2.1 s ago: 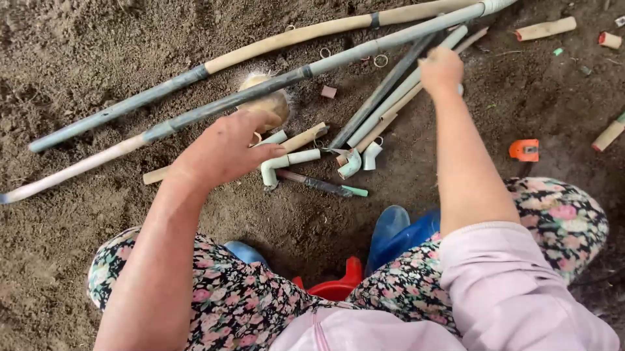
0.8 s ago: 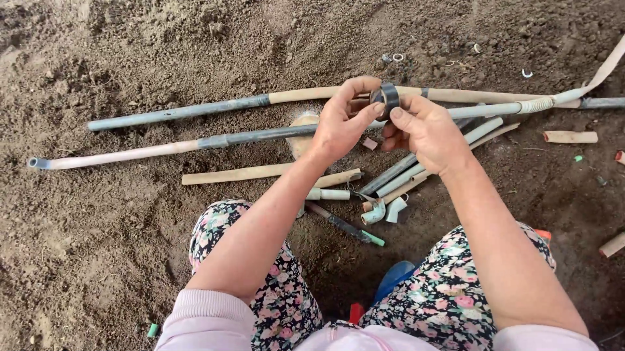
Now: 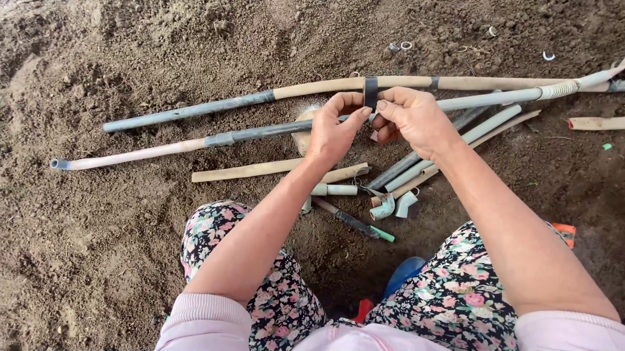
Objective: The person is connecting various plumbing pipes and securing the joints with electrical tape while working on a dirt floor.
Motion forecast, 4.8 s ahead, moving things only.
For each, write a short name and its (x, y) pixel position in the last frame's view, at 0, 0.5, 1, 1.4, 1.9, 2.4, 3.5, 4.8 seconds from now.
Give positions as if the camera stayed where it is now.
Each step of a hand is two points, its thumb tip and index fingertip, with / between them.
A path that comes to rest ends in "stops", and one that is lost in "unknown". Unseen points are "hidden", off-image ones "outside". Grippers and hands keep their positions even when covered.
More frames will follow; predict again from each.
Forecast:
black electrical tape roll: (370, 93) (360, 89) (368, 95) (370, 97) (381, 106) (393, 124) hidden (366, 166)
left hand: (369, 109)/(366, 100) (353, 91)/(356, 94) (377, 111)/(371, 97) (375, 115)/(369, 107) (386, 125)/(376, 124) (393, 147)/(377, 144) (364, 114)/(360, 111) (361, 148)/(363, 151)
right hand: (376, 102)/(372, 102) (364, 112)/(358, 101) (368, 96)/(373, 84) (385, 96)/(383, 100) (396, 90)/(394, 90) (409, 79)/(406, 82) (365, 103)/(362, 105) (375, 135)/(372, 120)

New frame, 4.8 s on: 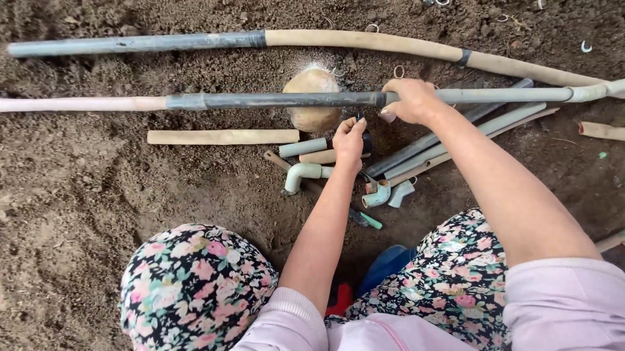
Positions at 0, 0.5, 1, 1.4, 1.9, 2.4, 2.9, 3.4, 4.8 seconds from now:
black electrical tape roll: (362, 142) (362, 134) (361, 125) (364, 125) (366, 130) (368, 126) (378, 85) (378, 61) (363, 85)
long pink, black and grey joined pipe: (381, 98) (375, 114) (372, 107) (371, 104) (367, 102) (362, 102) (369, 98) (374, 96) (367, 93)
left hand: (359, 121)/(360, 125) (368, 110)/(369, 113) (368, 112)/(374, 115) (372, 117)/(366, 116) (373, 119)/(362, 125) (380, 120)/(380, 136) (392, 92)/(389, 93) (386, 58)/(383, 67) (368, 129)/(368, 134)
right hand: (382, 112)/(381, 92) (383, 126)/(377, 96) (378, 117)/(368, 98) (376, 116)/(368, 97) (374, 116)/(366, 97) (370, 118)/(362, 98) (379, 110)/(374, 100) (375, 109)/(374, 100) (372, 107)/(365, 90)

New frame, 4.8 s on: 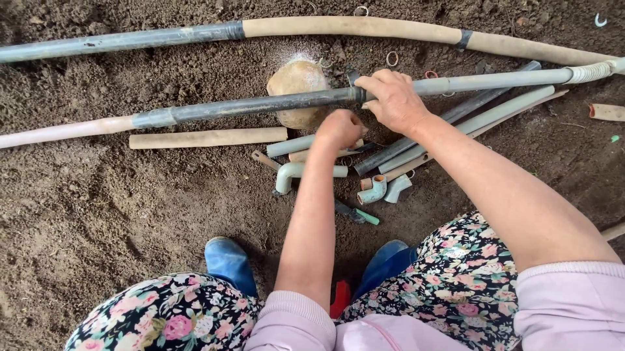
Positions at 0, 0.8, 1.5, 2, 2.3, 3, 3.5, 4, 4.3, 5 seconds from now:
black electrical tape roll: (354, 80) (351, 113) (355, 121) (357, 133) (362, 125) hidden hidden (366, 147) (361, 148) (337, 139)
long pink, black and grey joined pipe: (358, 94) (358, 96) (357, 97) (358, 99) (358, 99) (353, 104) (353, 99) (354, 122) (356, 121) (363, 109)
left hand: (362, 127)/(362, 132) (359, 114)/(353, 116) (368, 124)/(360, 138) (369, 130)/(352, 112) (358, 120)/(359, 115) (355, 121)/(356, 119) (396, 135)/(396, 146) (358, 130)/(367, 132) (353, 132)/(359, 128) (336, 118)/(340, 117)
right hand: (365, 104)/(357, 86) (369, 104)/(357, 99) (369, 105)/(346, 90) (368, 109)/(348, 100) (365, 112)/(346, 98) (362, 116)/(353, 104) (366, 105)/(356, 103) (379, 120)/(358, 91) (371, 130)/(358, 114) (378, 120)/(367, 114)

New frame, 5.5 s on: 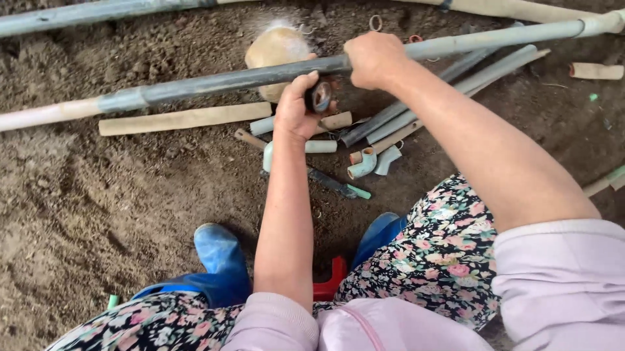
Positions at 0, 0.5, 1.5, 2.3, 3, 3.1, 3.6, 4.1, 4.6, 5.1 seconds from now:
black electrical tape roll: (318, 97) (310, 94) (406, 108) (381, 129) (409, 101) (407, 101) (408, 101) (398, 88) (402, 87) (402, 90)
long pink, black and grey joined pipe: (347, 62) (341, 49) (380, 99) stops
left hand: (315, 73)/(314, 58) (304, 71)/(313, 79) (395, 96)/(385, 82) (408, 98)/(396, 94) (428, 141)/(422, 73) (423, 140)/(423, 69) (423, 136)/(420, 67) (412, 119)/(411, 54) (411, 114)/(417, 53) (412, 115)/(416, 65)
right hand: (361, 70)/(357, 68) (365, 68)/(366, 53) (382, 127)/(383, 78) (399, 116)/(401, 95) (429, 81)/(436, 78) (430, 84)/(436, 78) (428, 100)/(430, 88) (444, 87)/(436, 83) (423, 108)/(423, 94) (423, 110)/(437, 88)

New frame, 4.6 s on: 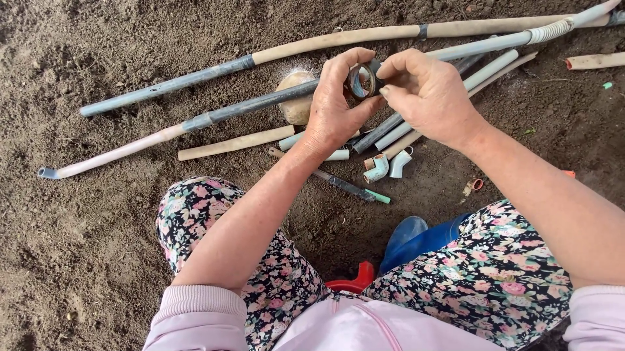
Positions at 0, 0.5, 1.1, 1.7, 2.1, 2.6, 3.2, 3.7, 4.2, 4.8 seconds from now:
black electrical tape roll: (365, 80) (364, 80) (360, 85) (360, 88) (361, 87) (359, 87) (349, 65) (346, 72) (348, 75) (352, 76)
left hand: (383, 101)/(370, 56) (381, 100)/(367, 62) (377, 103)/(364, 67) (373, 108)/(362, 70) (374, 107)/(364, 70) (368, 110)/(362, 71) (370, 83)/(346, 37) (342, 78)/(343, 52) (354, 80)/(350, 59) (359, 89)/(355, 61)
right hand: (383, 91)/(378, 80) (383, 92)/(383, 72) (381, 95)/(375, 85) (386, 102)/(376, 99) (389, 102)/(379, 98) (384, 103)/(375, 101) (373, 70)/(368, 68) (362, 75)/(354, 71) (371, 79)/(361, 79) (363, 82)/(364, 80)

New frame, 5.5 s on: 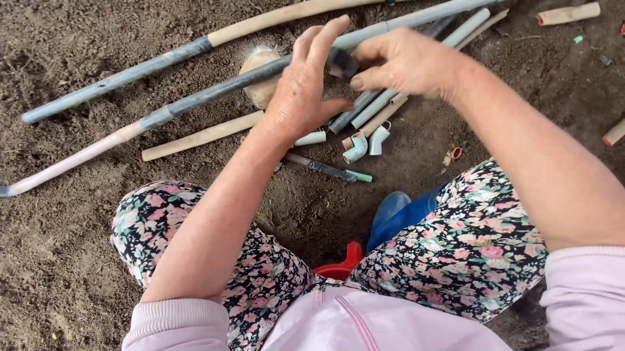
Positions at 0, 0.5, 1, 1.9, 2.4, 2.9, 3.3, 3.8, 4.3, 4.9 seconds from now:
black electrical tape roll: (342, 64) (455, 79) (453, 102) stops
long pink, black and grey joined pipe: (330, 48) (330, 48) (330, 48) (313, 47) (316, 59) (277, 46) (226, 133) (192, 114) (439, 18) (364, 50)
left hand: (350, 113)/(345, 22) (289, 117)/(286, 74) (256, 105)/(247, 66) (194, 142)/(180, 106) (169, 135)/(167, 123) (52, 138)/(35, 119) (2, 221)/outside (29, 192)/(4, 174) (168, 87)/(153, 70) (134, 67)/(115, 61)
right hand: (351, 87)/(338, 78) (454, 90)/(465, 92) (397, 21)/(409, 42) (406, 22)/(420, 42) (401, 20)/(419, 33) outside outside unknown

